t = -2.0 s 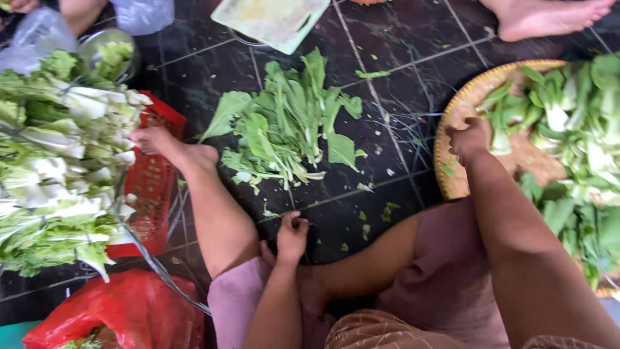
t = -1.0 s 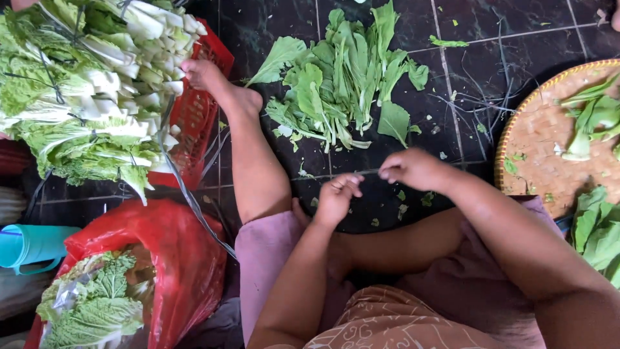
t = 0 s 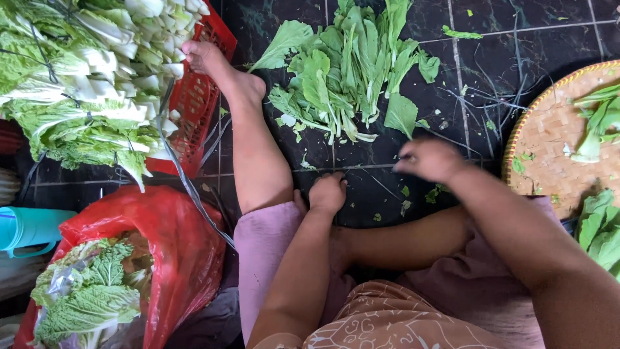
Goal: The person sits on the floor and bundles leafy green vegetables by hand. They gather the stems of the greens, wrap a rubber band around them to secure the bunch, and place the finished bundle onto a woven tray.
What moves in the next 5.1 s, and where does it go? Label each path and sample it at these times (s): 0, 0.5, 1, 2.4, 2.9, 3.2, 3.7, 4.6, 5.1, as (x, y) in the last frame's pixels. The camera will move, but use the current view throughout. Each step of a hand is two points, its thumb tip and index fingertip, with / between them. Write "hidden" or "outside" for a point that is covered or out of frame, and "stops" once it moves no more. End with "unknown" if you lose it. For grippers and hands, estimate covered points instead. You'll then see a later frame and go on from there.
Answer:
small bunch of leafy greens: hidden hidden hidden hidden (294, 141) (277, 109) (247, 129) (304, 149) (287, 152)
thin dark tying strip: (368, 168) (375, 167) (350, 157) hidden hidden hidden hidden hidden hidden
loose heap of broad green leaves: hidden hidden hidden (274, 37) (278, 97) stops
left hand: (346, 181)/(342, 174) (340, 185)/(341, 172) (332, 180)/(324, 168) (344, 173)/(341, 178) (313, 153)/(318, 153) (305, 152)/(290, 141) (288, 152)/(288, 157) (325, 166)/(328, 167) (315, 171)/(318, 170)
right hand: (400, 168)/(404, 161) (414, 173)/(418, 172) (360, 127)/(367, 125) outside (328, 193)/(322, 177) (361, 161)/(360, 149) (367, 155)/(374, 153) (354, 212)/(350, 203) (350, 201)/(361, 205)

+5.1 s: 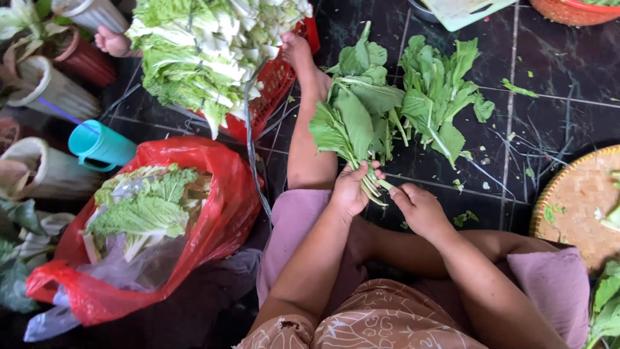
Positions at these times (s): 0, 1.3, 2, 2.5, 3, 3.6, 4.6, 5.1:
small bunch of leafy greens: (349, 138) (343, 134) (301, 143) (375, 147) (386, 154) (349, 149) (410, 167) (396, 172)
thin dark tying strip: hidden hidden (460, 188) (395, 204) (404, 198) hidden hidden (388, 187)
left hand: (367, 161)/(369, 161) (352, 158)/(359, 162) (326, 156)/(333, 157) (393, 182)/(386, 188) (390, 192)/(382, 197) (367, 166)/(370, 170) (397, 193)/(386, 173) (387, 181)/(386, 180)
right hand: (393, 192)/(399, 201) (368, 178)/(367, 171) (479, 165)/(473, 161) (395, 192)/(388, 195) (406, 188)/(403, 191) (486, 164)/(478, 162) (396, 171)/(406, 182) (387, 186)/(401, 190)

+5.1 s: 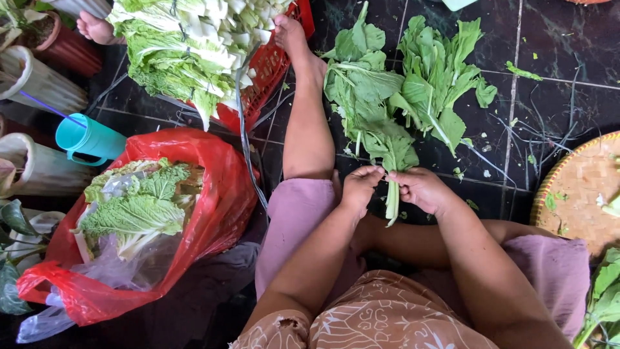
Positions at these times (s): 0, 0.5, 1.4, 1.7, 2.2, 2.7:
left hand: (385, 170)/(384, 168) (391, 182)/(393, 182) (386, 187)/(389, 183) (388, 188)/(390, 187) (384, 177)/(387, 182) (381, 178)/(382, 178)
right hand: (385, 174)/(399, 179) (389, 190)/(390, 196) (392, 181)/(389, 175) (391, 181)/(387, 174) (397, 181)/(390, 171) (384, 190)/(386, 190)

